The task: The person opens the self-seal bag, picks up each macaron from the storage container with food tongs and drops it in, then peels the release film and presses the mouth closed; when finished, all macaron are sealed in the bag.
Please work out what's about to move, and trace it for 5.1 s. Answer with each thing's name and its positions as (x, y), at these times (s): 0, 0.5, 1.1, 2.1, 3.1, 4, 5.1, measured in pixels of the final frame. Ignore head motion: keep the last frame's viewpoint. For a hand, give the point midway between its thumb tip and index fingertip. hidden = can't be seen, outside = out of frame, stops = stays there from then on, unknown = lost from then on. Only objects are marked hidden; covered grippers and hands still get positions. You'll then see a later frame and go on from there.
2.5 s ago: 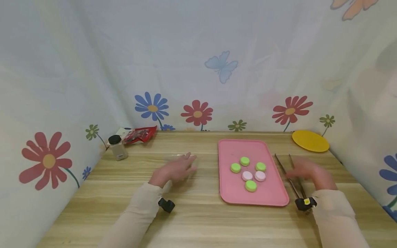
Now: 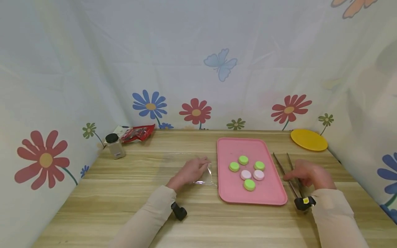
metal food tongs: (291, 180) (291, 180) (291, 180) (293, 175) (286, 166) (270, 162) (225, 167)
green macaron: (259, 165) (259, 165) (259, 165) (259, 165) (259, 165) (245, 158) (202, 164)
right hand: (284, 178) (283, 178) (283, 177) (287, 176) (289, 170) (273, 165) (228, 170)

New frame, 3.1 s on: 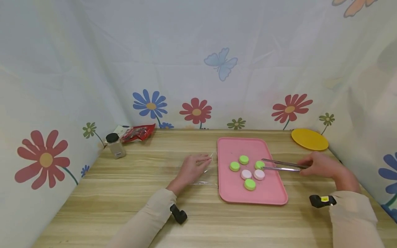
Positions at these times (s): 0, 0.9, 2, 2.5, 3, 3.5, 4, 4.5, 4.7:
metal food tongs: (287, 165) (271, 162) (226, 167) (222, 166) stops
green macaron: (259, 165) (245, 158) (202, 164) (201, 165) (199, 164) hidden hidden hidden hidden
right hand: (290, 170) (274, 165) (228, 170) (221, 169) (223, 168) (217, 168) stops

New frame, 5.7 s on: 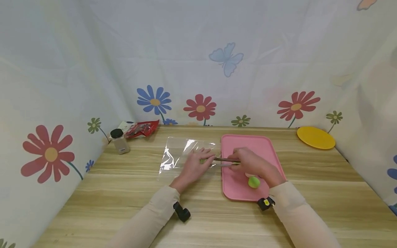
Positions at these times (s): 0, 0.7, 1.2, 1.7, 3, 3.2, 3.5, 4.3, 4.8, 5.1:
metal food tongs: (224, 162) (220, 162) (213, 159) (211, 158) (228, 158) (236, 159) (253, 158) (277, 160) (276, 160) (271, 156)
green macaron: (200, 162) (192, 160) (186, 159) (185, 157) (181, 162) stops
right hand: (222, 166) (219, 165) (213, 162) (210, 160) (228, 159) (240, 162) (261, 163) (284, 165) (283, 165) (280, 161)

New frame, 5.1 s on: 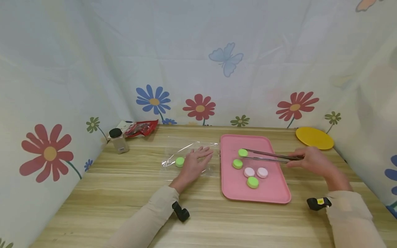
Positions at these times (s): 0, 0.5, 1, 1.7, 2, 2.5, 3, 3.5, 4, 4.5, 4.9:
metal food tongs: (270, 156) (240, 158) (224, 157) (213, 155) (211, 154) (208, 152) (208, 153) (220, 154) (256, 156) (275, 164) (269, 164)
green macaron: (243, 152) (213, 157) (201, 155) (185, 152) (183, 150) (180, 149) (180, 152) stops
right hand: (280, 161) (248, 161) (229, 160) (218, 159) (216, 157) (213, 155) (213, 156) (227, 158) (267, 162) (287, 168) (280, 168)

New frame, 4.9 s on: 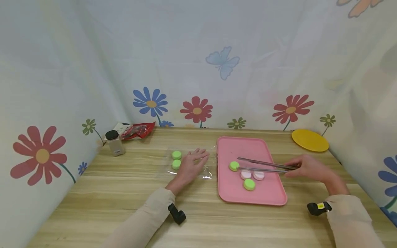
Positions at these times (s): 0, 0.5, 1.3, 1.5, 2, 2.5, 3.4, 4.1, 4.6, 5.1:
metal food tongs: (265, 166) (262, 166) (246, 167) (239, 168) (237, 169) (237, 170) (220, 171) (217, 173) (210, 172) (209, 174)
green macaron: (234, 166) (234, 165) (218, 166) (212, 167) (210, 169) (210, 169) hidden hidden hidden hidden
left hand: (205, 154) (205, 154) (204, 154) (204, 154) (204, 154) (204, 154) (205, 155) (206, 162) stops
right hand: (277, 170) (271, 170) (256, 170) (249, 170) (248, 171) (247, 174) (225, 171) (220, 174) (214, 174) (213, 175)

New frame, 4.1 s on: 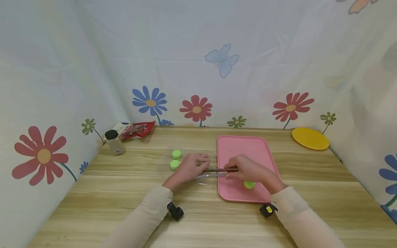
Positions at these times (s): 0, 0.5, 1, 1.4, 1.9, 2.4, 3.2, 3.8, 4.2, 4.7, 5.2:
metal food tongs: (217, 172) (210, 171) (209, 173) (211, 173) (227, 167) (264, 167) (287, 174) (274, 163) (241, 164) (224, 159) (217, 154)
pink macaron: (259, 174) (259, 174) (259, 174) (259, 174) (259, 174) (259, 174) (259, 173) (243, 160) (214, 163) hidden hidden
left hand: (206, 161) (206, 162) (206, 162) (206, 162) (205, 160) (203, 158) (203, 156) (203, 155) (203, 155) stops
right hand: (220, 173) (214, 173) (213, 174) (216, 174) (234, 169) (276, 171) (298, 175) (284, 167) (251, 168) (230, 162) (223, 157)

